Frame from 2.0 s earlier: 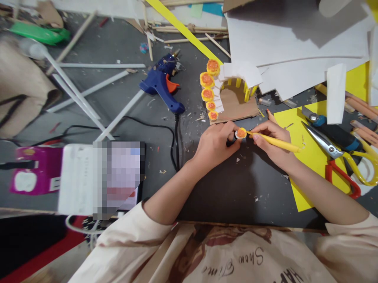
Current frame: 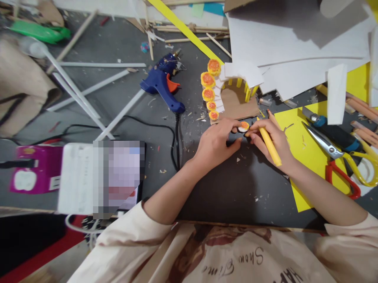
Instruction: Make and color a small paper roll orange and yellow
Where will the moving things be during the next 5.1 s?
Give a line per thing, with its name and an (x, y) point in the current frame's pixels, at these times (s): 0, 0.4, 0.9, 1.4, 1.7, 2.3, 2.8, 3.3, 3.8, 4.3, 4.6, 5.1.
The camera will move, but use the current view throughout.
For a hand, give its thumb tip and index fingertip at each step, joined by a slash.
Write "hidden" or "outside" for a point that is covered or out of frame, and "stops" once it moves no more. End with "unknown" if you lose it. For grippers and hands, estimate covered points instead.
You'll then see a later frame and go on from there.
small orange and yellow paper roll: (243, 127) (243, 130) (242, 132) (241, 131) (241, 131) (241, 132) (243, 137) stops
yellow marker pen: (270, 146) (271, 144) (272, 144) (274, 146) (276, 142) (279, 142) (276, 143) (276, 144) (275, 145) (275, 143) stops
left hand: (235, 138)/(241, 126) (237, 135)/(242, 130) (236, 139)/(240, 128) (234, 139)/(242, 129) (235, 136)/(241, 128) (234, 137)/(241, 128) (235, 140)/(246, 135) stops
right hand: (251, 135)/(251, 133) (254, 133)/(255, 127) (254, 134)/(254, 128) (253, 134)/(251, 132) (256, 135)/(254, 132) (254, 134)/(255, 133) (250, 138)/(251, 139) (249, 139)/(252, 142) (248, 141)/(250, 142) (249, 138)/(252, 140) stops

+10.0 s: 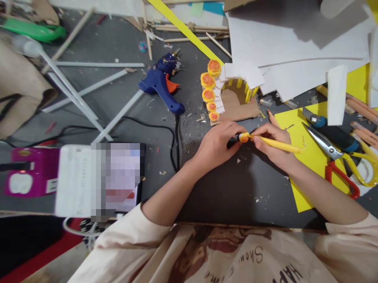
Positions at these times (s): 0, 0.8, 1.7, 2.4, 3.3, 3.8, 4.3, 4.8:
right hand: (250, 138)/(253, 141) (251, 137)/(256, 143) (251, 137)/(254, 140) (251, 139)/(254, 142) (251, 138)/(254, 141) (258, 130)/(255, 131) (260, 130)/(261, 131) (251, 137)/(254, 139)

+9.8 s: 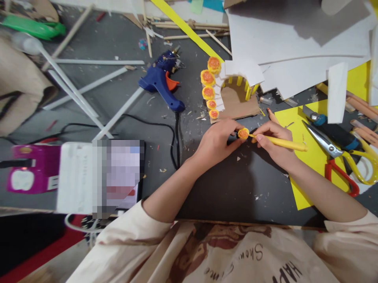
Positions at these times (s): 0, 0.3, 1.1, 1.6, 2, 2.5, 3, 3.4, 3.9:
right hand: (254, 135)/(255, 140) (253, 135)/(255, 141) (253, 134)/(255, 139) (253, 135)/(254, 138) (252, 135)/(252, 139) (253, 134)/(253, 137) (253, 133)/(253, 136) (253, 134)/(253, 138) (262, 128)/(253, 129)

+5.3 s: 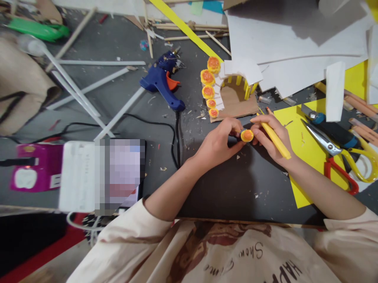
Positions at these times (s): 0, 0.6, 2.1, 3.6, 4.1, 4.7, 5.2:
small orange and yellow paper roll: (247, 136) (239, 130) (239, 133) stops
left hand: (244, 140)/(241, 134) (237, 135)/(241, 128) (236, 137)/(241, 131) stops
right hand: (252, 130)/(248, 124) (262, 129)/(255, 128) (248, 135)/(252, 138) (247, 138)/(250, 140) (248, 137)/(251, 140) stops

